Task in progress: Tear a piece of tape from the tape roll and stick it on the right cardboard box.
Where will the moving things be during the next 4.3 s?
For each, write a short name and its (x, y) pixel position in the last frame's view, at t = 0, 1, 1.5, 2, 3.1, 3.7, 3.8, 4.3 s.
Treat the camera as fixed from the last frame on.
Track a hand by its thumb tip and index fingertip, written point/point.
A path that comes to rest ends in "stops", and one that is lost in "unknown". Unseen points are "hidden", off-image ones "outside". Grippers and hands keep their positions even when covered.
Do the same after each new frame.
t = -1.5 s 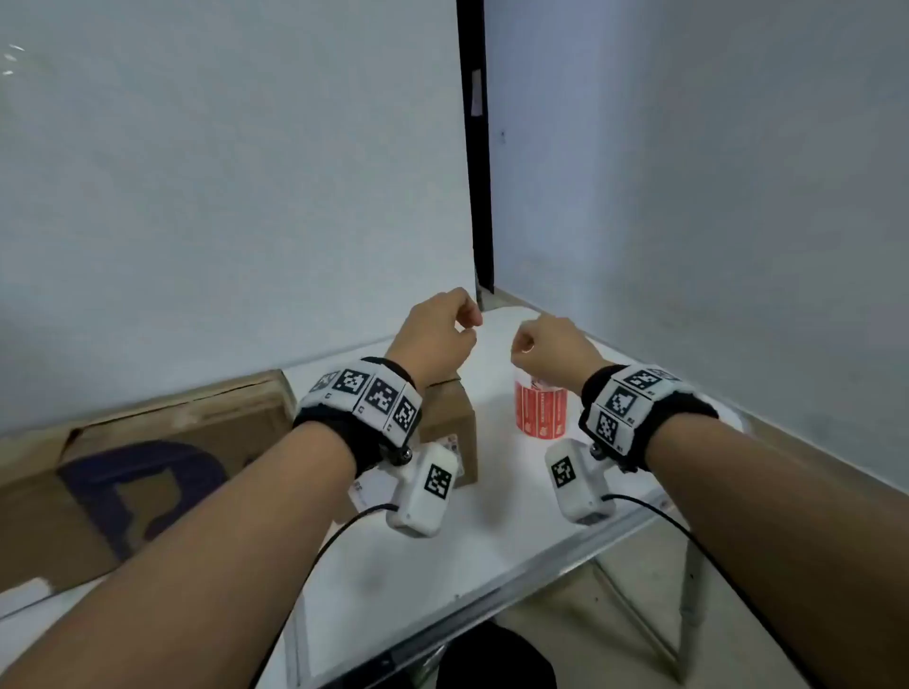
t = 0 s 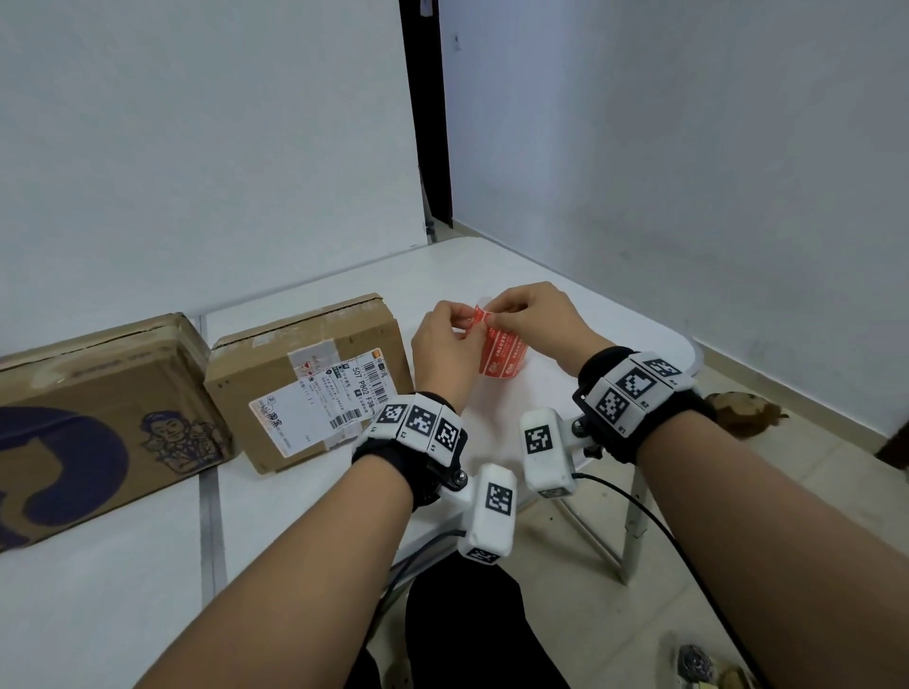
red tape piece: hidden hidden (450, 294) (422, 276) (259, 220) (274, 291) (276, 300) (285, 315)
left hand: (479, 318)/(473, 314) (478, 306)/(480, 309) (442, 289)/(449, 294) (391, 256)/(399, 260) (221, 192)/(220, 192) (258, 316)/(262, 308) (262, 323)/(266, 317) (269, 336)/(280, 313)
right hand: (484, 320)/(477, 321) (483, 314)/(473, 321) (504, 307)/(490, 307) (503, 298)/(488, 301) (287, 230)/(278, 260) (281, 262)/(281, 274) (279, 272)/(284, 283) (286, 287)/(294, 296)

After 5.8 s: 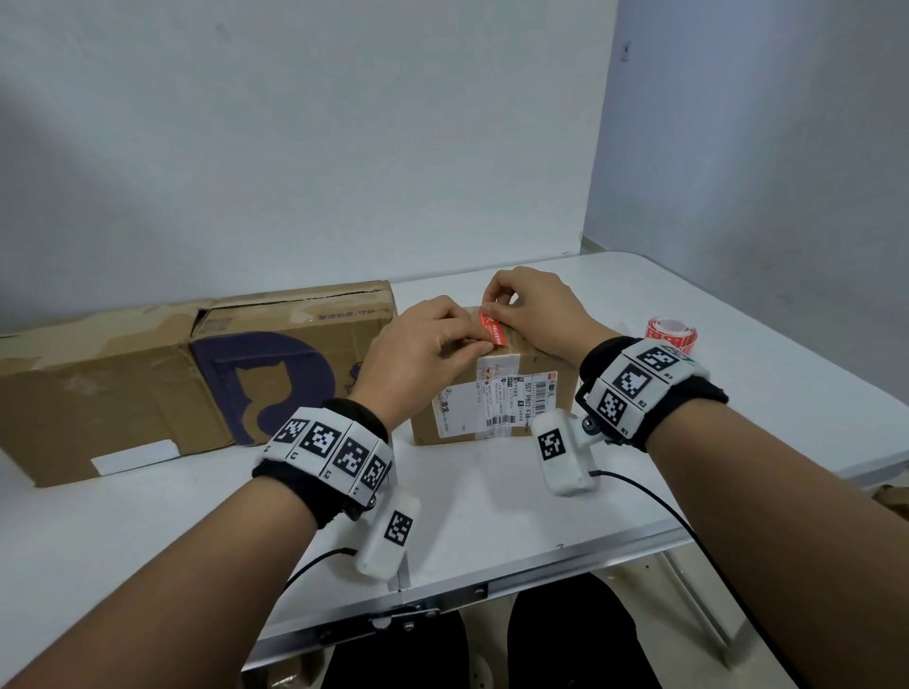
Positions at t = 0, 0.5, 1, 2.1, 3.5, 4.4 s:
left hand: (490, 344)/(493, 337) (489, 342)/(493, 335) (488, 344)/(492, 335) (477, 315)/(492, 304) (489, 362)/(470, 305) (488, 363)/(482, 295)
right hand: (483, 303)/(486, 307) (483, 302)/(482, 301) (489, 304)/(492, 291) (489, 304)/(491, 297) (531, 327)/(496, 320) (512, 339)/(491, 338)

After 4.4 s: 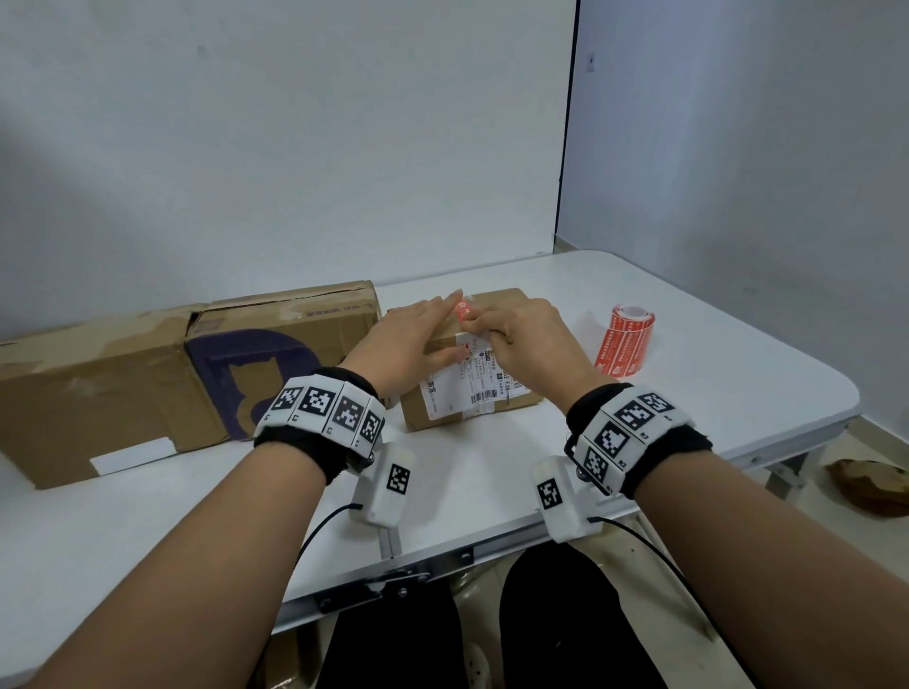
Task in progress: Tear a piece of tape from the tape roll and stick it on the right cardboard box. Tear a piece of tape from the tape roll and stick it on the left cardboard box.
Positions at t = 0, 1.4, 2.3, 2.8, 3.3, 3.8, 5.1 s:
red tape piece: hidden hidden hidden hidden (588, 299) (541, 259) (331, 248)
left hand: (465, 351)/(458, 289) (603, 304)/(604, 313) (623, 313)/(616, 314) (605, 307)/(608, 310) (576, 283)/(577, 287) (534, 233)/(527, 235) (264, 287)/(279, 279)
right hand: (486, 327)/(467, 328) (635, 324)/(626, 334) (631, 310)/(618, 312) (637, 307)/(620, 309) (682, 303)/(661, 290) (595, 266)/(591, 275) (345, 232)/(341, 240)

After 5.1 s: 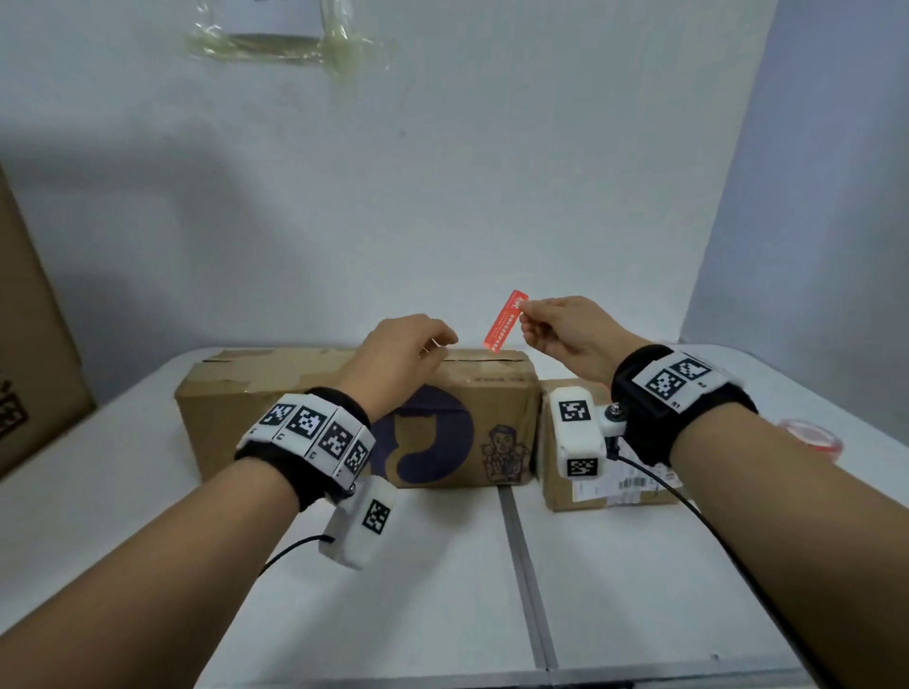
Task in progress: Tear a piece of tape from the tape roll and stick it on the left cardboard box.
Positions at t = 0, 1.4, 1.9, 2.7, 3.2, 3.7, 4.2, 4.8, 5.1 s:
red tape piece: (506, 320) (463, 345) (459, 345) (456, 360) (457, 370) stops
left hand: (446, 348)/(457, 342) (459, 357)/(452, 340) (450, 361)/(452, 357) (446, 369)/(452, 365) (439, 374)/(451, 373) (438, 375)/(450, 374) (426, 370)/(455, 360) (435, 367)/(454, 355) (430, 371)/(431, 375)
right hand: (522, 307)/(518, 313) (471, 328)/(466, 331) (464, 339)/(465, 343) (455, 358)/(462, 361) (460, 356)/(467, 355) (458, 353)/(469, 348) (480, 346)/(471, 350) (471, 354)/(468, 353) (485, 346)/(466, 352)

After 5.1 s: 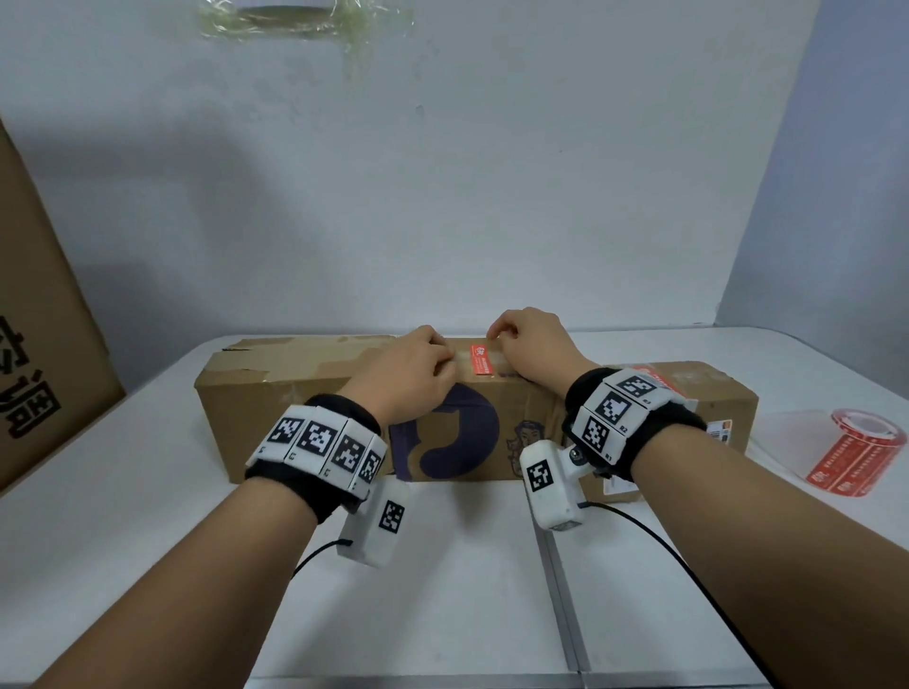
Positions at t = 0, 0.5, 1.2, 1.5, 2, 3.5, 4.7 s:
red and white tape roll: (861, 450) (861, 450) (861, 450) (861, 450) (861, 450) (866, 459) (882, 461)
left hand: (453, 358)/(454, 362) (472, 384)/(452, 350) (479, 381)/(480, 349) (478, 385)/(481, 362) (459, 381)/(480, 378) (830, 388)/(850, 389) (865, 421)/(876, 430)
right hand: (510, 331)/(490, 337) (510, 369)/(484, 370) (519, 376)/(494, 376) (505, 378)/(494, 377) (504, 376)/(497, 378) (889, 427)/(872, 432) (895, 417)/(872, 418)

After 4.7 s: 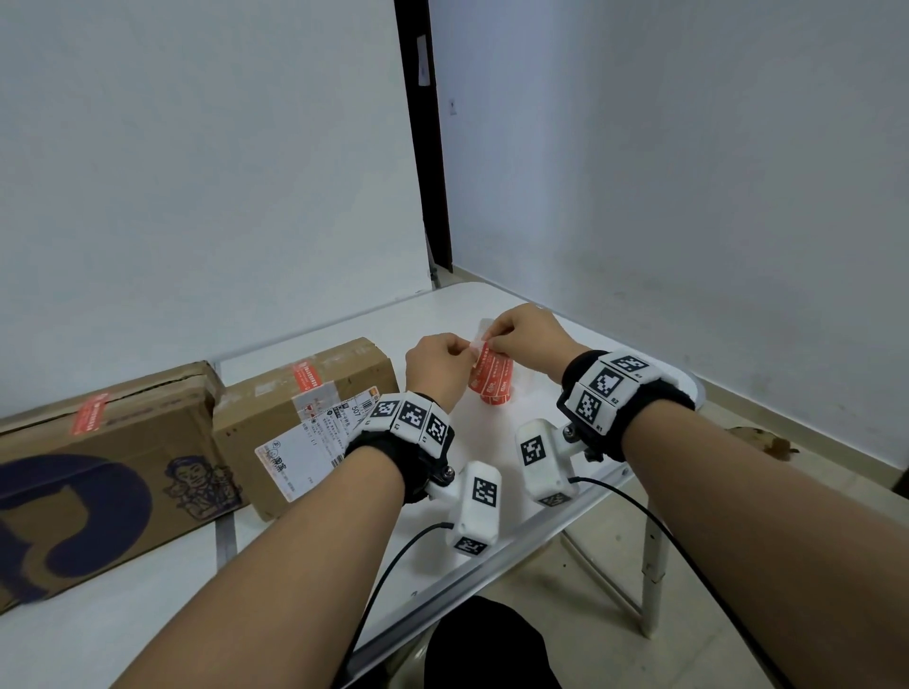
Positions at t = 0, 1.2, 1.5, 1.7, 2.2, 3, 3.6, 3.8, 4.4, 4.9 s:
red and white tape roll: (493, 376) hidden hidden (472, 356) (472, 356) hidden hidden hidden hidden hidden
red tape piece: hidden (251, 298) (141, 328) (89, 351) outside outside outside outside outside outside
left hand: (476, 350)/(483, 355) (237, 280)/(239, 281) (107, 327)/(115, 322) (49, 360)/(60, 353) outside outside outside outside outside outside
right hand: (493, 340)/(484, 345) (304, 306)/(306, 329) (168, 323)/(169, 344) (105, 337)/(107, 348) outside outside outside outside outside outside

